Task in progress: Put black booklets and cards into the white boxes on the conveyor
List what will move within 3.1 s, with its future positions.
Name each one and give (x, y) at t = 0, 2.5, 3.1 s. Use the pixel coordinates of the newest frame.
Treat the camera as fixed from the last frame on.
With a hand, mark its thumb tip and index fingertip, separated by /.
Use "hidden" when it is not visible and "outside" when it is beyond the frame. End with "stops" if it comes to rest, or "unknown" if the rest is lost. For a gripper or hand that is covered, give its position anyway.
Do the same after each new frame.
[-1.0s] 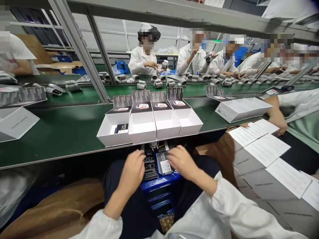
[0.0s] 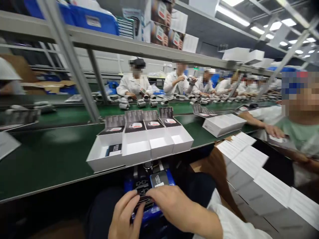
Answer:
black booklet and card: (145, 195) (136, 148) (136, 148)
black booklet and card: hidden (160, 182) (178, 139)
right hand: (151, 201)/(144, 196) (162, 196)/(163, 196) (180, 150)/(178, 148)

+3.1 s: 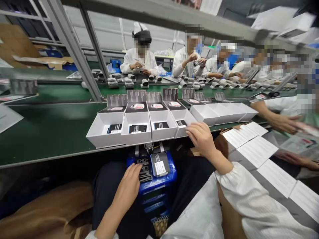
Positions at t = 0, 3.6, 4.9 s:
white box with black lid: (183, 121) hidden (56, 134)
white box with black lid: (204, 114) (172, 116) (106, 140)
white box with black lid: hidden (191, 116) (137, 135)
white box with black lid: hidden (206, 116) (160, 128)
white box with black lid: hidden (222, 110) (181, 123)
white box with black lid: hidden (237, 105) (199, 120)
right hand: (183, 134)/(180, 132) (225, 110)/(221, 114) (163, 171)/(160, 165)

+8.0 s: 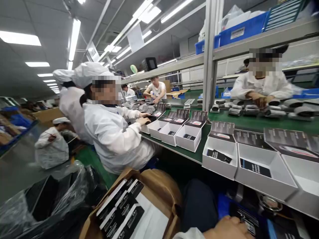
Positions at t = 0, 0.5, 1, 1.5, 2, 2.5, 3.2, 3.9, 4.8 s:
white box with black lid: (220, 155) (220, 155) (220, 155) (220, 155) (220, 155) (220, 155) (220, 155) (220, 155) (229, 142)
white box with black lid: (260, 170) (260, 170) (260, 170) (260, 170) (260, 170) (260, 170) (260, 170) (260, 170) (263, 157)
white box with black lid: (304, 183) (304, 183) (304, 183) (304, 183) (304, 183) (304, 183) (304, 183) (304, 183) (302, 174)
black booklet and card: (219, 156) (219, 156) (219, 156) (219, 156) (219, 156) (219, 156) (219, 156) (219, 156) (219, 145)
black booklet and card: (255, 168) (255, 168) (255, 168) (255, 168) (255, 168) (255, 168) (255, 168) (255, 168) (246, 156)
black booklet and card: hidden hidden (318, 165) outside outside outside outside outside (308, 175)

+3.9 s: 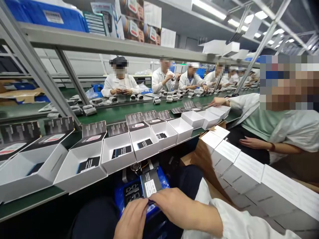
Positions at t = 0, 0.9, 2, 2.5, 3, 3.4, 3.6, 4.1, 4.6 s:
white box with black lid: (82, 166) (69, 163) hidden hidden hidden hidden hidden hidden hidden
white box with black lid: (145, 142) (142, 146) outside stops
white box with black lid: (164, 135) (161, 138) (10, 184) (11, 181) (12, 179) stops
white box with black lid: (180, 129) (179, 132) (69, 166) (67, 165) (64, 164) stops
white box with black lid: (193, 119) (193, 119) (193, 119) (193, 119) (165, 126) (104, 145) (97, 152) (104, 156) (104, 156)
white box with black lid: hidden hidden hidden (198, 119) (183, 126) (134, 141) (130, 145) (134, 146) (134, 146)
white box with black lid: hidden hidden hidden hidden (195, 119) (156, 136) (153, 140) (156, 140) (156, 140)
white box with black lid: hidden hidden hidden hidden (207, 115) (175, 130) (173, 132) (175, 134) (175, 134)
black booklet and card: (88, 165) (80, 166) hidden hidden hidden hidden hidden hidden hidden
black booklet and card: (161, 136) (158, 138) (12, 183) (16, 180) (21, 176) (24, 174) stops
black booklet and card: (150, 201) (177, 133) (65, 169) (66, 167) (68, 165) stops
left hand: (144, 213)/(148, 201) (95, 175)/(95, 160) outside/(21, 222) unknown
right hand: (154, 208)/(150, 204) (182, 132)/(180, 131) (73, 170)/(72, 168) (195, 115)/(195, 109) (204, 117)/(201, 118) (158, 141)/(166, 139) (154, 146)/(162, 142) (154, 190)/(155, 186) (155, 196)/(159, 197)

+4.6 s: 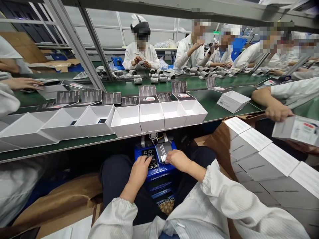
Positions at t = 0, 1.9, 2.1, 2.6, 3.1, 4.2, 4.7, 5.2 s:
black booklet and card: (164, 152) (130, 122) stops
black booklet and card: hidden (157, 162) (152, 131) (152, 118) stops
black booklet and card: hidden (165, 153) (165, 153) (165, 153) (165, 153) (171, 115) stops
right hand: (166, 160)/(169, 162) (160, 161)/(160, 161) (160, 135)/(152, 132) (166, 161)/(165, 158) (166, 158)/(165, 159) (172, 143)/(169, 136) (169, 142)/(167, 132) (172, 142)/(171, 131)

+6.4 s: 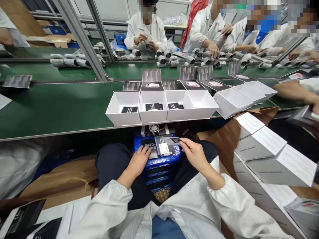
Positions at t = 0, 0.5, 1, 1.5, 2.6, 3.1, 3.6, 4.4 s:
white box with black lid: (124, 108) (124, 108) (113, 106) outside hidden hidden hidden hidden
white box with black lid: (153, 106) (153, 106) (145, 105) (30, 109) (27, 98) hidden hidden hidden
white box with black lid: (179, 104) (179, 104) (169, 103) (73, 106) (40, 106) stops
white box with black lid: (203, 104) (203, 104) (192, 103) (110, 104) (77, 105) stops
black booklet and card: (130, 110) (130, 110) (119, 107) hidden hidden hidden hidden hidden
black booklet and card: (154, 107) (154, 107) (146, 107) hidden hidden hidden hidden hidden
black booklet and card: (175, 106) (175, 106) (168, 105) (76, 107) hidden hidden hidden hidden
black booklet and card: (167, 144) (161, 156) (190, 105) (106, 105) hidden hidden hidden hidden
left hand: (145, 157)/(151, 150) (154, 162)/(162, 159) (140, 116)/(136, 113) (31, 126)/(12, 119) (142, 137)/(145, 129) (144, 137)/(146, 128) (147, 135)/(149, 127) (146, 135)/(147, 129)
right hand: (182, 142)/(177, 139) (170, 163)/(160, 155) (200, 112)/(197, 108) (114, 118)/(105, 107) (154, 132)/(154, 124) (156, 133)/(155, 123) (157, 132)/(157, 123) (164, 132)/(164, 124)

